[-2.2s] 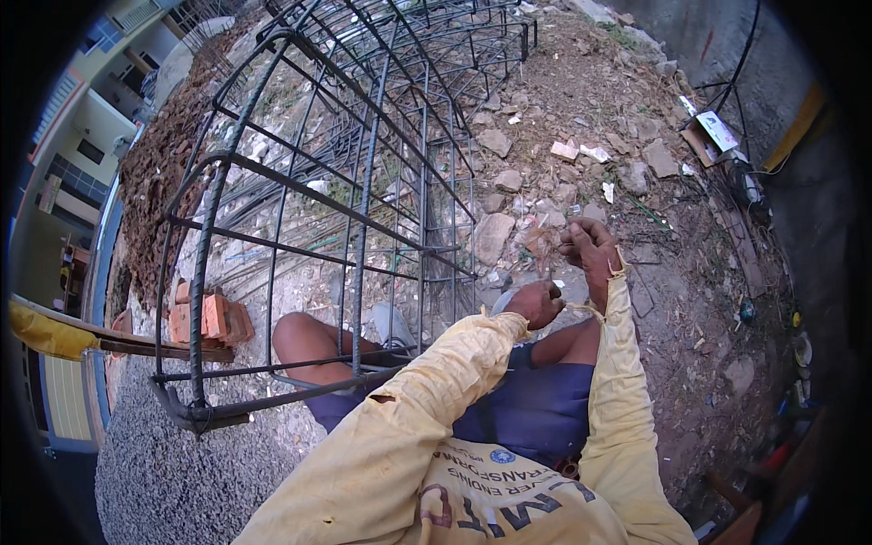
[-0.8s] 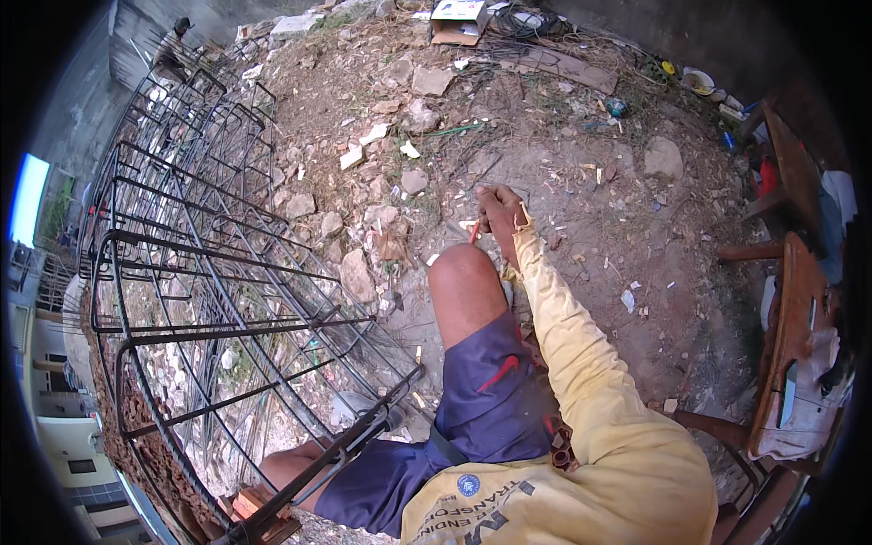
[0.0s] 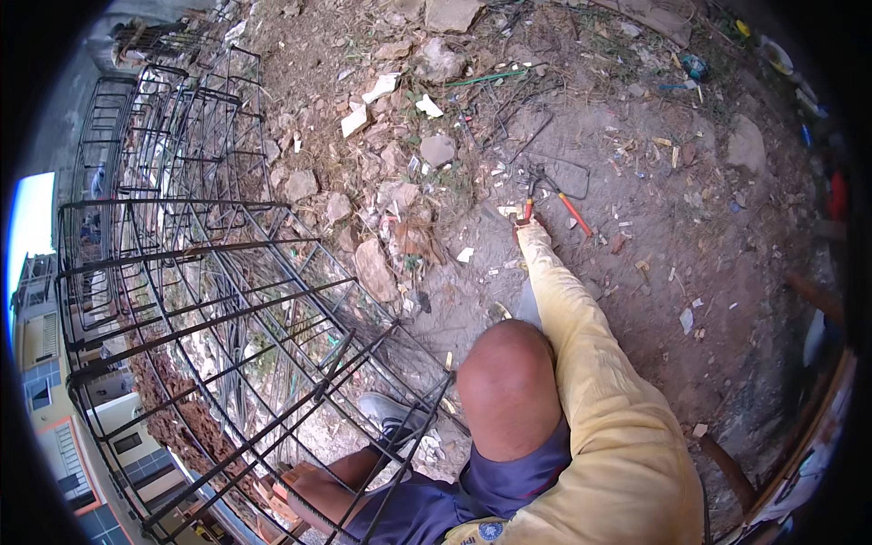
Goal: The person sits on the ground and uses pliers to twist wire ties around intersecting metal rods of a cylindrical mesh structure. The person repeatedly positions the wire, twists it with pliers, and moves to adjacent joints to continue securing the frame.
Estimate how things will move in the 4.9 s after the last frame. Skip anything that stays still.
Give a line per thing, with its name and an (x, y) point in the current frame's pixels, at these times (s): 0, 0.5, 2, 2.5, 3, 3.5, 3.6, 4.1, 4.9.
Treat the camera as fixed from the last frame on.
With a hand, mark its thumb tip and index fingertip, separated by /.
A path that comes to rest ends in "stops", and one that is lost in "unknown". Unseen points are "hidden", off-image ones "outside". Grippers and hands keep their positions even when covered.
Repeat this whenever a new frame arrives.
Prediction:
rebar mesh cage: (238, 347) (232, 366) (408, 179) (460, 165) (458, 180) (451, 172) (443, 175) stops
red-handled pliers: (542, 198) (710, 157) (642, 418) (694, 236) (680, 231) (693, 191) (711, 213) (489, 468) (470, 319)
left hand: (270, 529)/(274, 509) outside (385, 397)/(371, 378) (485, 374)/(470, 365) (492, 367)/(479, 366) (452, 372)/(444, 362) (443, 367)/(440, 360) (408, 365)/(416, 355) (403, 363)/(412, 361)
right hand: (514, 225)/(524, 225) (668, 192)/(653, 199) (682, 370)/(715, 298) (701, 187)/(695, 182) (679, 181)/(672, 185) (730, 138)/(710, 133) (787, 144)/(755, 126) (436, 405)/(465, 358) (467, 344)/(461, 307)

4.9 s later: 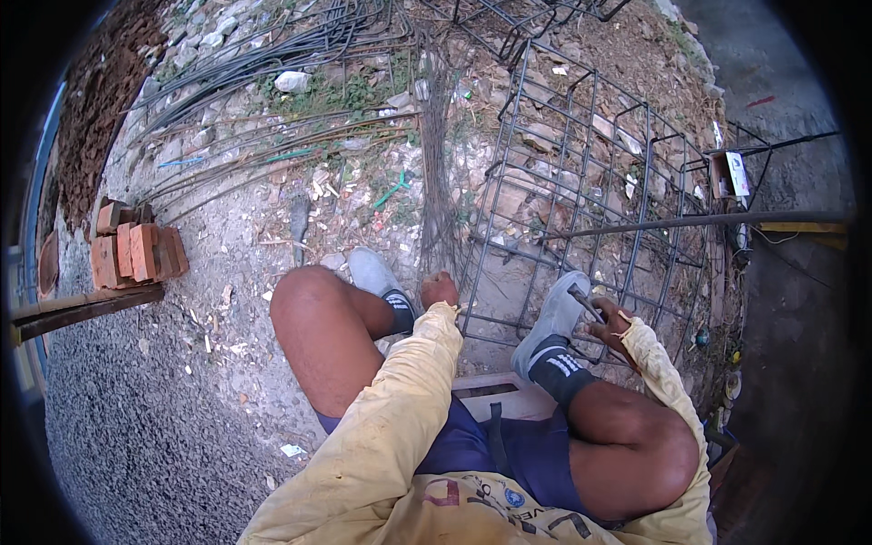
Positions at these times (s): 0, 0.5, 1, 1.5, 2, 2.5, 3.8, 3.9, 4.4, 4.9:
red-handled pliers: (602, 320) (583, 333) (549, 304) (498, 266) (502, 267) (484, 278) (573, 331) (568, 329) (567, 332) (567, 298)
L-shaped rebar rod: hidden hidden hidden hidden hidden hidden (280, 68) (280, 68) (287, 73) (245, 151)
thin tie wire strand: hidden hidden (431, 241) (472, 278) (470, 319) (482, 345) hidden hidden hidden hidden
left hand: (444, 272)/(444, 276) (439, 245)/(433, 250) (428, 244)/(428, 248) (477, 283)/(476, 288) (467, 339)/(465, 345) (511, 384)/(497, 387) (337, 86)/(317, 82) (341, 75)/(323, 69) (333, 72)/(323, 70) (303, 173)/(284, 176)
right hand: (586, 330)/(593, 306) (567, 343)/(572, 325) (535, 309)/(541, 290) (470, 264)/(481, 260) (474, 267)/(476, 265) (454, 294)/(462, 281) (555, 322)/(558, 320) (554, 326)/(557, 325) (547, 329)/(551, 330) (548, 299)/(550, 301)

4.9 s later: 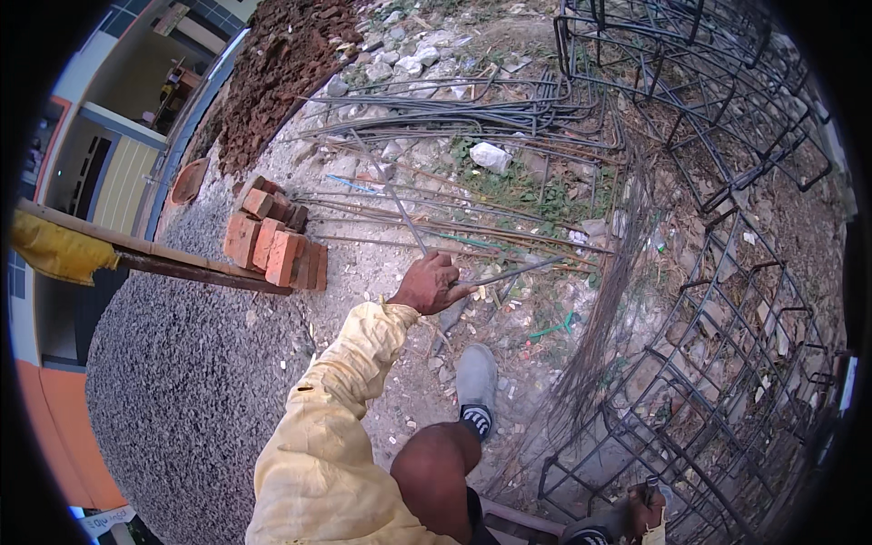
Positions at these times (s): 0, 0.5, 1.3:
red-handled pliers: (649, 499) (678, 537) hidden
L-shaped rebar rod: (416, 238) (435, 410) (447, 393)
left hand: (470, 291)/(449, 282) (497, 432)/(466, 392) (439, 360)/(476, 372)
right hand: (632, 494)/(634, 494) (659, 539)/(662, 529) outside

